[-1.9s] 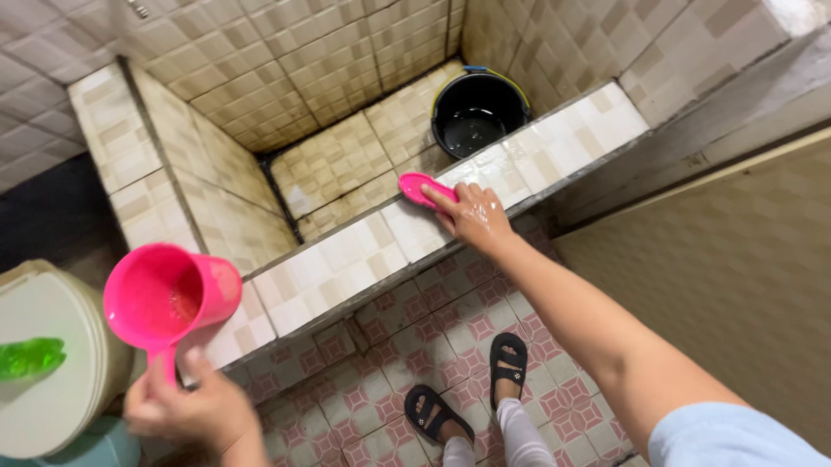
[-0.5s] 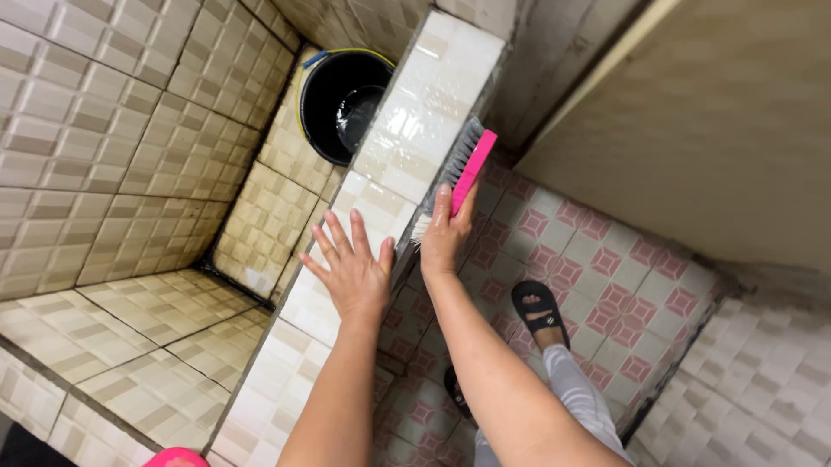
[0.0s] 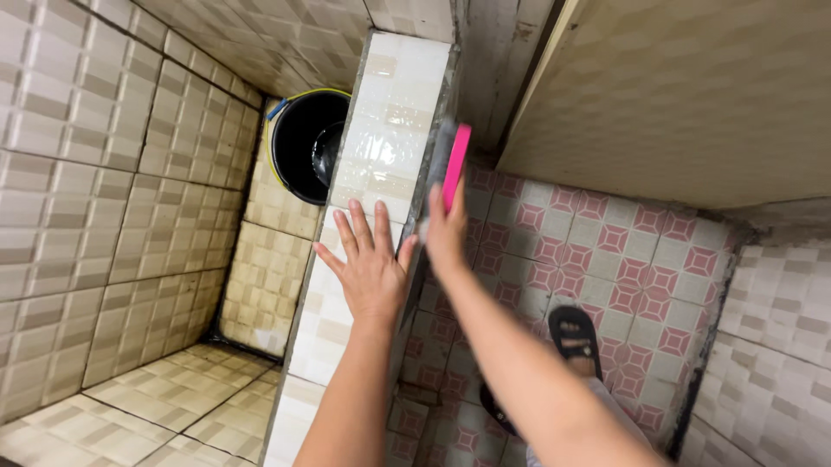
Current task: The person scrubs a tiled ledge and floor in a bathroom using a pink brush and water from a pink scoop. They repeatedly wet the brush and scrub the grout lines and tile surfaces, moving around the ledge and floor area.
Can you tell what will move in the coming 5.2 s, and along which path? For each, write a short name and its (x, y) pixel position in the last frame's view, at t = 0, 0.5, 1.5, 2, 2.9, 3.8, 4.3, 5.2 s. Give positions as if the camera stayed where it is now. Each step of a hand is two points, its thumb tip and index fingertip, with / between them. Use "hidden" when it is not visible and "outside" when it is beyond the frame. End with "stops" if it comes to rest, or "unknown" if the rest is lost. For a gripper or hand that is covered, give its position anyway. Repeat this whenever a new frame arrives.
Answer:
pink scrub brush: (452, 171) (437, 185) (434, 180) (450, 185) (468, 90) (457, 158) (432, 252) (442, 203)
left hand: (414, 235)/(378, 197) (402, 233)/(391, 200) stops
right hand: (436, 193)/(457, 174) (419, 209)/(451, 180) (419, 202)/(449, 164) (435, 184)/(446, 180) (454, 109)/(478, 86) (450, 163)/(460, 153) (422, 241)/(435, 232) (429, 214)/(446, 202)

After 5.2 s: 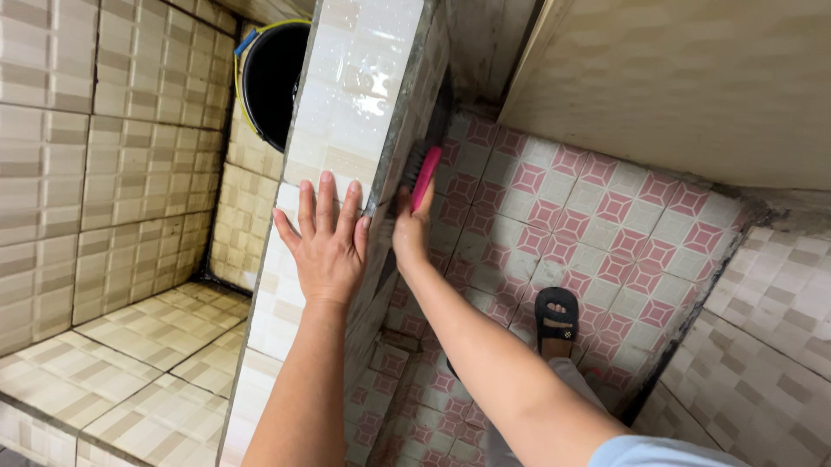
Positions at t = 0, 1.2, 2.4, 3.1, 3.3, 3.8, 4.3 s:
pink scrub brush: (421, 180) (396, 264) (364, 325) (362, 313) (337, 382) (334, 317) (401, 130)
left hand: (366, 219)/(356, 186) (366, 215)/(356, 182) (311, 367)/(295, 340) (308, 367)/(297, 342) (297, 370)/(288, 346) stops
right hand: (404, 194)/(427, 178) (379, 275)/(404, 256) (353, 344)/(371, 315) (340, 335)/(377, 311) (322, 389)/(347, 360) (328, 339)/(332, 310) (380, 171)/(417, 131)

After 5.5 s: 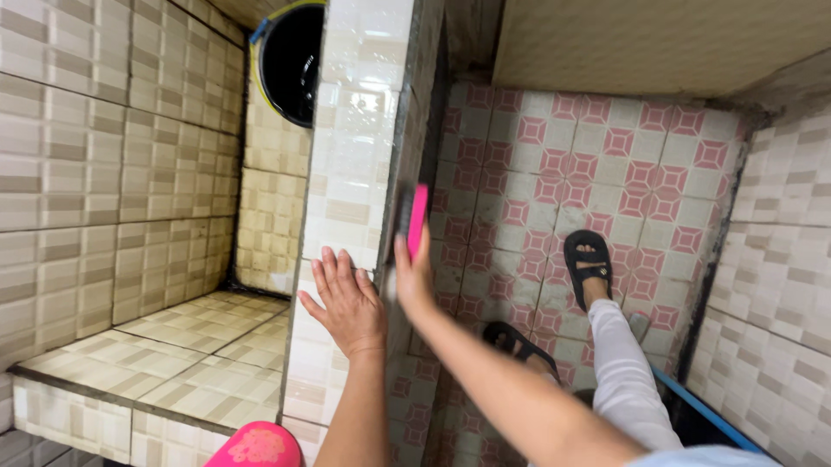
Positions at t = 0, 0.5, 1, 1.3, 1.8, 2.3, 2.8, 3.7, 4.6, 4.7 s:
pink scrub brush: (414, 224) (411, 271) (418, 258) (434, 151) (398, 354) (396, 352) (390, 364) (316, 384) (402, 344) (407, 292)
left hand: (360, 271)/(339, 251) (358, 270)/(339, 249) (359, 270)/(339, 250) (359, 270)/(339, 250) (360, 269)/(339, 248) (360, 308)/(333, 285) (344, 357)/(322, 336) (299, 387)/(275, 385) (382, 297)/(329, 270) (384, 297)/(326, 269)
right hand: (401, 239)/(420, 217) (402, 277)/(416, 259) (411, 255)/(423, 246) (424, 167)/(439, 157) (387, 344)/(399, 322) (386, 355)/(405, 324) (378, 377)/(404, 341) (354, 383)/(310, 384) (390, 359)/(404, 335) (394, 316)/(414, 294)

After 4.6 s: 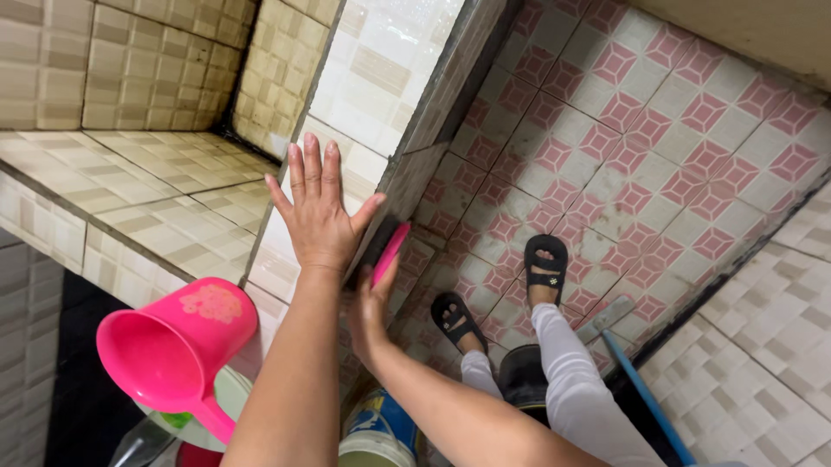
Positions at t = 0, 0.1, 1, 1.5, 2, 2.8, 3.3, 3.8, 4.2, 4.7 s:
pink scrub brush: (387, 254) (411, 202) (370, 288) (409, 218) (440, 154) (364, 300) (388, 240) (400, 210) (370, 283) (358, 314)
left hand: (383, 197)/(329, 145) (384, 198)/(326, 143) (358, 253)/(325, 213) (347, 285)/(317, 252) (347, 291)/(315, 256) (333, 288)/(317, 255) (333, 285)/(321, 255) stops
right hand: (370, 266)/(392, 246) (388, 223)/(417, 207) (350, 297)/(379, 279) (394, 218)/(416, 208) (422, 169)/(444, 158) (350, 307)/(374, 292) (365, 264)/(396, 247) (370, 242)/(404, 222) (349, 300)/(381, 278) (343, 320)/(368, 304)

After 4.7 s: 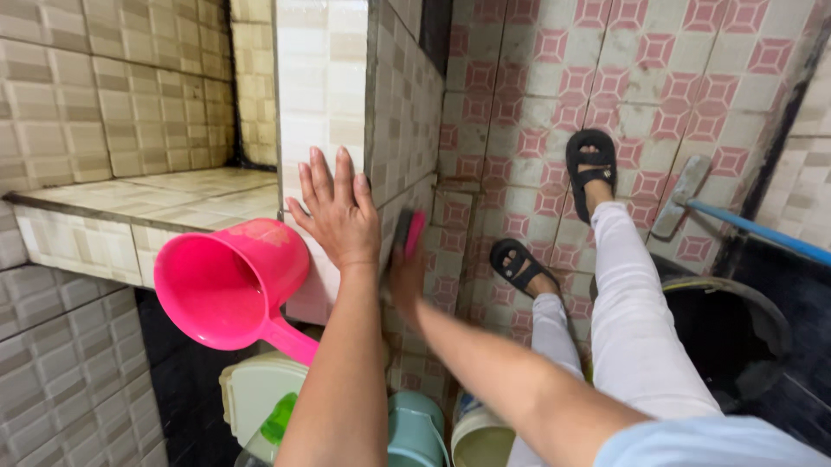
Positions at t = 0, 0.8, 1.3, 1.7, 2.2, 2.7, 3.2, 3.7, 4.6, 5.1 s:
pink scrub brush: (409, 237) (405, 204) (422, 164) (424, 220) (424, 230) (423, 104) (424, 137) (431, 193) (438, 45) (439, 42)
left hand: (361, 178)/(342, 151) (360, 175)/(339, 147) (362, 176)/(339, 147) (361, 175)/(338, 144) (365, 179)/(342, 148) (362, 181)/(338, 150) (371, 67)/(321, 22) (384, 18)/outside stops
right hand: (395, 245)/(416, 226) (397, 222)/(414, 202) (415, 181)/(428, 166) (413, 209)/(414, 217) (418, 200)/(420, 204) (421, 118)/(422, 118) (419, 152)/(431, 143) (428, 181)/(428, 183) (431, 65)/(440, 59) (430, 68)/(442, 58)

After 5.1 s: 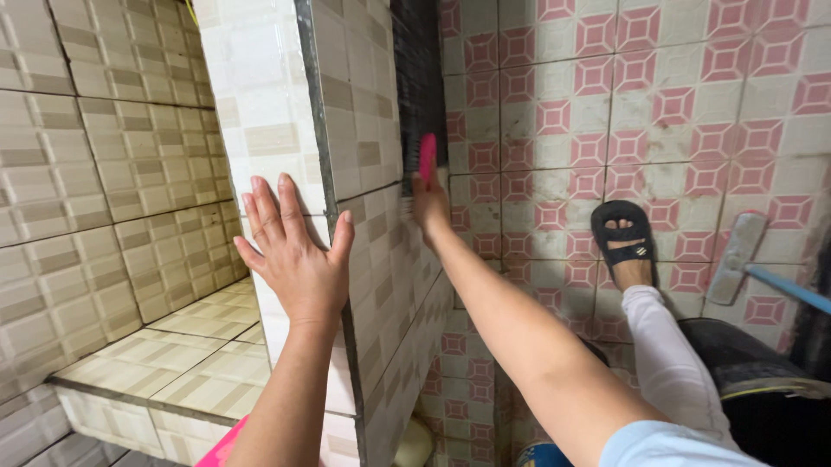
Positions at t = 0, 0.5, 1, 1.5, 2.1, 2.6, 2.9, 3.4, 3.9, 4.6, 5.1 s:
pink scrub brush: (426, 161) (429, 156) (429, 154) (427, 113) (419, 26) outside outside outside outside outside outside
right hand: (420, 190)/(433, 172) (419, 166)/(426, 155) (419, 155)/(432, 142) (414, 106)/(426, 98) (408, 17)/(407, 20) outside outside outside outside outside outside

